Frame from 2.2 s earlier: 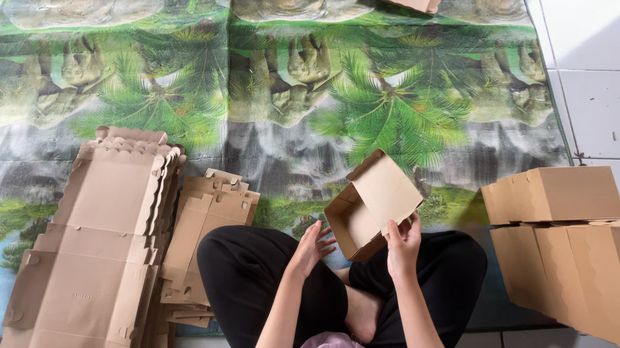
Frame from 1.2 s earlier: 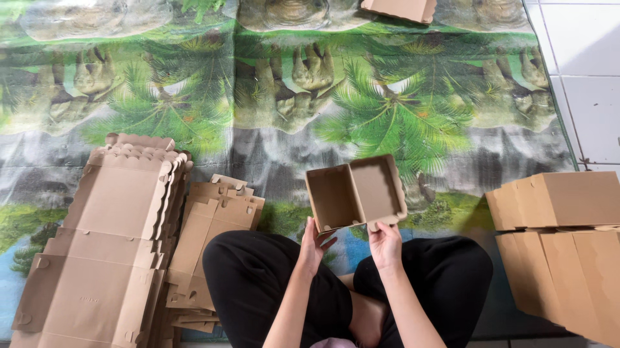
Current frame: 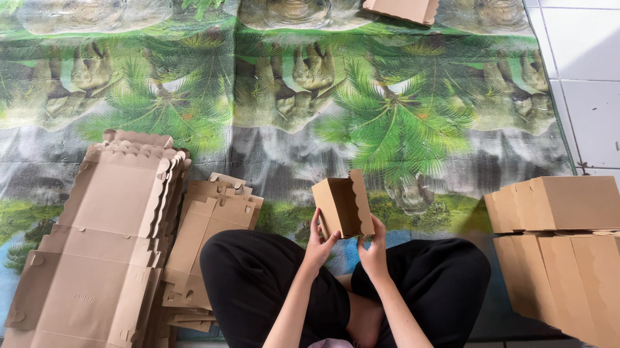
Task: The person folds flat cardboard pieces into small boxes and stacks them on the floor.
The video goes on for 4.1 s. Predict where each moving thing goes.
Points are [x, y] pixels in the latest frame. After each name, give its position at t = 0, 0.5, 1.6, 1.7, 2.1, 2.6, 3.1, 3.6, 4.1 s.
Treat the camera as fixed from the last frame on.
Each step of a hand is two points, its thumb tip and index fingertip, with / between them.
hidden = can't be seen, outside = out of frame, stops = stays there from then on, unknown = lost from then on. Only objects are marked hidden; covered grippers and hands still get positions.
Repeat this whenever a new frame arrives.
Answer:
small brown cardboard box: [343, 206] [353, 201] [345, 218] [350, 226] [350, 233] [353, 211] [353, 216] stops
left hand: [339, 232]/[317, 209] [357, 235]/[316, 191] [321, 228]/[316, 213] [313, 238]/[316, 228] [315, 220]/[320, 210] [329, 225]/[318, 189] [323, 215]/[322, 194] [318, 207]/[321, 197] [308, 208]/[320, 194]
right hand: [361, 237]/[370, 215] [371, 206]/[388, 188] [367, 205]/[376, 190] [371, 205]/[377, 195] [375, 226]/[385, 218] [370, 215]/[379, 194] [381, 207]/[380, 193] [383, 203]/[381, 196] [397, 199]/[382, 195]

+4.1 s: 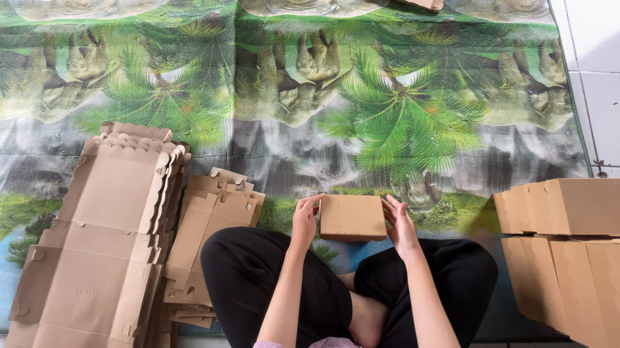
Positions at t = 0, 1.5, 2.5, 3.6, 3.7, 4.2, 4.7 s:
small brown cardboard box: [353, 217] [350, 204] [357, 201] [355, 202] [355, 203] [353, 203] [346, 197]
left hand: [311, 206]/[324, 193] [326, 220]/[320, 218] [335, 222]/[331, 199] [334, 229]/[322, 194] [334, 229]/[322, 194] [322, 228]/[324, 194] [321, 226]/[313, 188]
right hand: [404, 201]/[388, 195] [378, 222]/[382, 212] [322, 211]/[325, 191] [371, 215]/[382, 208] [357, 222]/[383, 207] [374, 224]/[380, 215] [370, 207]/[372, 204]

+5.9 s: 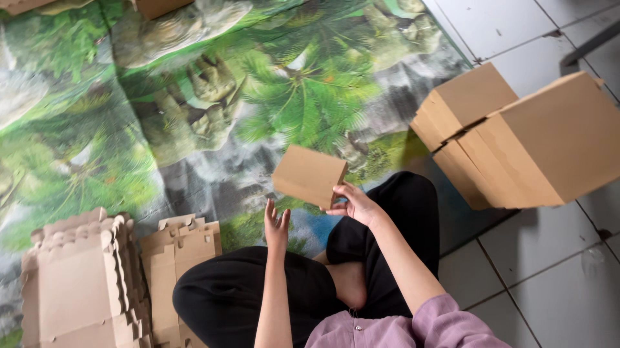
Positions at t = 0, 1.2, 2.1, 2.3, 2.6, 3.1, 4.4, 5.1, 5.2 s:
small brown cardboard box: [309, 177] [480, 87] [490, 84] [483, 90] stops
flat scalloped cardboard box blank: [74, 304] [74, 304] [74, 304] [74, 304] [74, 304] [74, 304] outside outside outside
left hand: [289, 210]/[269, 200] [297, 231]/[282, 215] [296, 231]/[281, 215] [297, 231]/[281, 216] [301, 235]/[288, 220] [257, 260]/[263, 247] outside outside outside
right hand: [330, 188]/[331, 180] [459, 89]/[447, 100] [474, 91]/[456, 97] [456, 101]/[441, 102] [322, 209]/[325, 210] [306, 249]/[315, 246] [308, 252]/[321, 257] [307, 251]/[318, 262] [305, 250]/[316, 263]

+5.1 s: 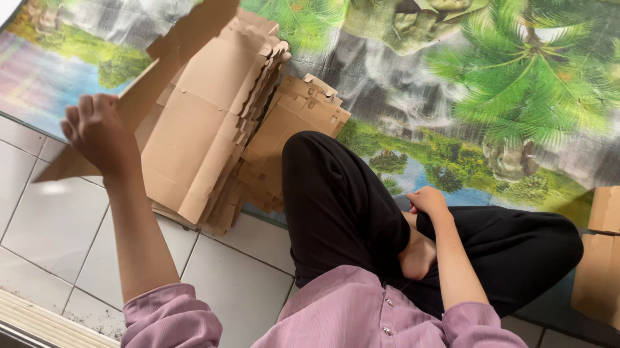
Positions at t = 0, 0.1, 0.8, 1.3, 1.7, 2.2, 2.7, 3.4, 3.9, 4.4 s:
flat scalloped cardboard box blank: [145, 87] [157, 72] [461, 57] [469, 107] [478, 118] [458, 104] [441, 104] [447, 106] stops
left hand: [110, 104]/[114, 104] [113, 72]/[121, 79] [582, 15]/[586, 50] [437, 101]/[467, 90] [401, 148]/[401, 106] [397, 137]/[384, 139] [390, 142]/[375, 127] [416, 191]/[423, 161] [415, 188]/[427, 165] [414, 189]/[426, 166]
right hand: [408, 194]/[410, 211] [409, 193]/[409, 209] [533, 152]/[547, 126] [494, 160]/[502, 150] [472, 178]/[471, 167] [499, 169]/[501, 163] [446, 191]/[436, 155] [433, 193]/[435, 159] [455, 182]/[469, 162] [448, 185]/[456, 159]

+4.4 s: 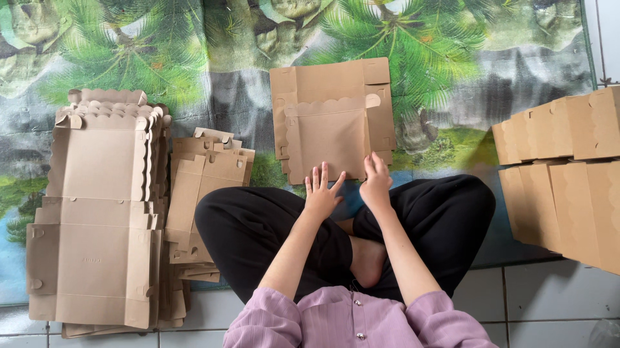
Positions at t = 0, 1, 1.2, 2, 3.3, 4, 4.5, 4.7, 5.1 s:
left hand: [343, 199]/[344, 174] [346, 201]/[344, 173] [349, 200]/[343, 172] [349, 202]/[341, 166] [330, 188]/[322, 168] [326, 200]/[318, 178] [322, 205]/[320, 183] stops
right hand: [369, 184]/[366, 158] [367, 161]/[361, 134] [366, 154]/[360, 126] [365, 147]/[359, 122] [367, 194]/[366, 172] [368, 203]/[367, 175] [330, 196]/[309, 181] [322, 188]/[303, 172] [318, 178]/[303, 159]

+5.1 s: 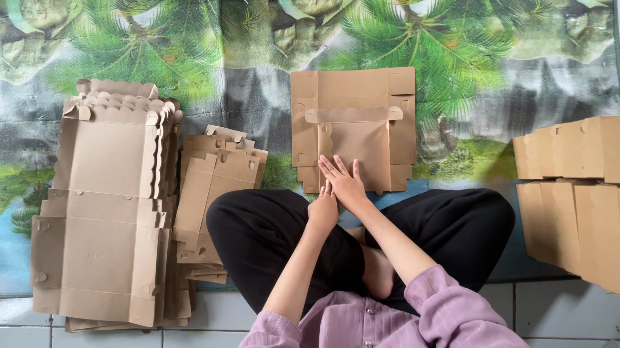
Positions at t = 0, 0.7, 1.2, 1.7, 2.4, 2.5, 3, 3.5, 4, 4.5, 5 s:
left hand: [335, 206]/[334, 188] [334, 204]/[328, 188] [326, 210]/[324, 192] [324, 210]/[320, 189] [316, 207]/[316, 188] [317, 207]/[316, 188] [317, 206]/[316, 187] [320, 206]/[315, 187] [329, 206]/[316, 187] [342, 191]/[332, 164] [351, 185]/[335, 161]
right hand: [333, 182]/[318, 162] [334, 153]/[316, 128] [332, 162]/[314, 138] [328, 192]/[316, 167] [336, 215]/[321, 193] [333, 212]/[320, 190] [339, 177]/[320, 155] [335, 151]/[318, 129] [365, 128]/[356, 119] [393, 141]/[401, 119] [392, 142]/[402, 111]

